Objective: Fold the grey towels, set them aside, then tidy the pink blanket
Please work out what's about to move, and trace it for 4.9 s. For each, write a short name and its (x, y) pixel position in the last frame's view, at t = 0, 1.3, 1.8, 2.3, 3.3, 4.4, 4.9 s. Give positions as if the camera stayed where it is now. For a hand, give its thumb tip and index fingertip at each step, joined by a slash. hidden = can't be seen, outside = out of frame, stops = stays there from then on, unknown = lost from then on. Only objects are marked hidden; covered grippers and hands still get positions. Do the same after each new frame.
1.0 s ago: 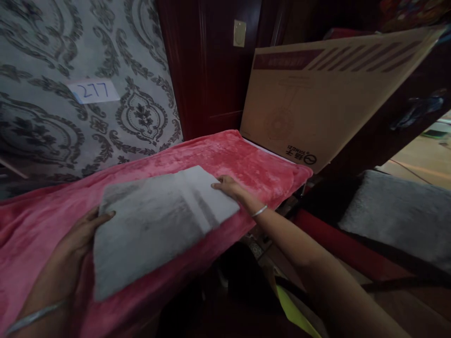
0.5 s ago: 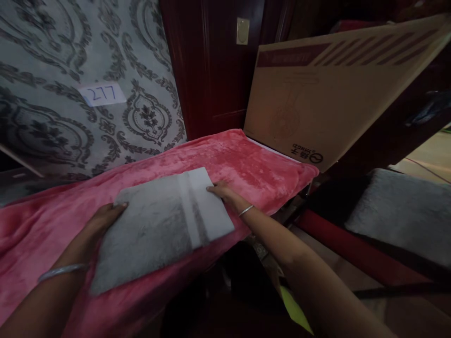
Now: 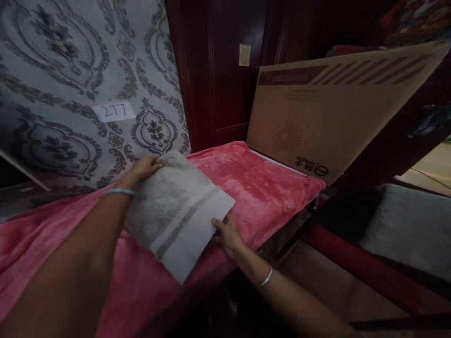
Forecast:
folded grey striped towel: (178, 211) (188, 207) (187, 207) (187, 214) stops
right hand: (211, 218)/(216, 211) (244, 209)/(245, 211) (229, 205)/(231, 204) (233, 217)/(233, 206) (228, 225)/(219, 220) (193, 254)/(183, 253) (188, 246)/(183, 248)

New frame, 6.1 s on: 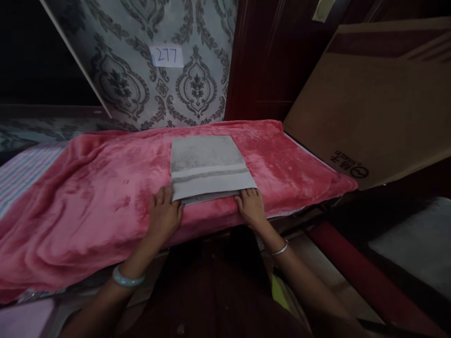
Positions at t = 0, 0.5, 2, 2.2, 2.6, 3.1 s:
left hand: (182, 204)/(181, 203) (181, 208)/(176, 200) (162, 195)/(167, 195) (163, 185)/(166, 188) (174, 178)/(171, 173) (171, 178)/(174, 183)
right hand: (235, 196)/(238, 191) (238, 197)/(242, 191) (262, 185)/(255, 184) (258, 177)/(253, 180) (245, 172)/(246, 172) unknown

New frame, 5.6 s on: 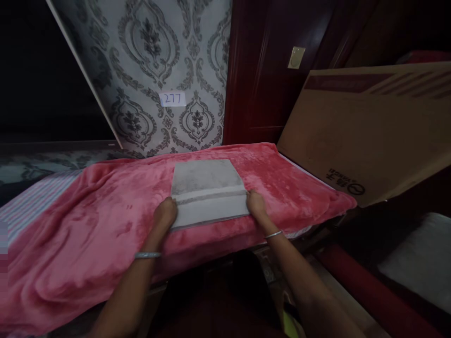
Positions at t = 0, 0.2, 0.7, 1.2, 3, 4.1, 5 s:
left hand: (172, 200)/(172, 203) (176, 193)/(173, 189) (194, 203)/(190, 190) (194, 202)/(190, 189) (174, 201)/(170, 202) (174, 202)/(169, 202) (186, 198)/(181, 187)

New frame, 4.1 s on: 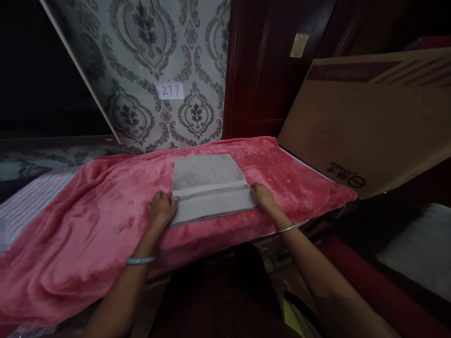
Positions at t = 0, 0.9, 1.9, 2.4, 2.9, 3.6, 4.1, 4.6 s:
left hand: (175, 197)/(170, 197) (187, 193)/(181, 182) (200, 213)/(196, 197) (213, 188)/(216, 179) (205, 180)/(206, 173) (190, 180)/(183, 173) (203, 169)/(203, 161) (203, 168)/(199, 162)
right hand: (249, 189)/(248, 187) (235, 188)/(237, 179) (233, 206)/(231, 193) (206, 208)/(202, 197) (215, 190)/(210, 186) (226, 179)/(227, 171) (216, 172)/(213, 165) (215, 171)/(213, 166)

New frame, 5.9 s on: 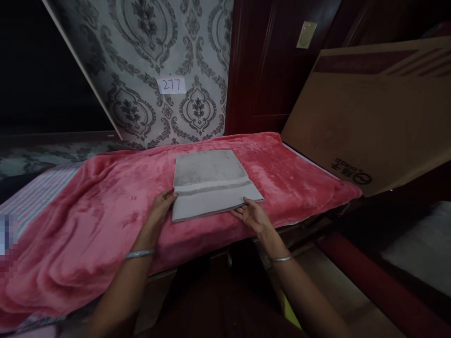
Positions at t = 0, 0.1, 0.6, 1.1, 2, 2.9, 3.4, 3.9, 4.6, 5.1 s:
folded grey striped towel: (212, 181) (212, 182) (211, 182) (209, 182) (214, 205) (214, 200) (353, 171) outside outside outside
left hand: (179, 194)/(175, 188) (179, 194)/(175, 188) (180, 195)/(176, 188) (181, 191)/(174, 182) (214, 164)/(208, 165) (214, 152)/(211, 152) unknown
right hand: (242, 198)/(239, 197) (239, 199)/(237, 198) (229, 198)/(234, 194) (224, 195)/(225, 189) (241, 228)/(234, 227) (238, 225)/(237, 220) (357, 253)/(348, 239) outside outside outside

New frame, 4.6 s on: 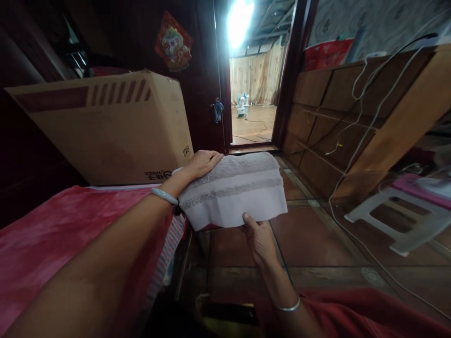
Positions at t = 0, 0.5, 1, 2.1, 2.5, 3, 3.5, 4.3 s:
left hand: (222, 156)/(221, 164) (227, 184)/(226, 158) (226, 186)/(223, 156) (219, 194)/(211, 159) (226, 193)/(221, 162) (227, 192)/(219, 163) (207, 194)/(200, 165) (195, 201)/(191, 195)

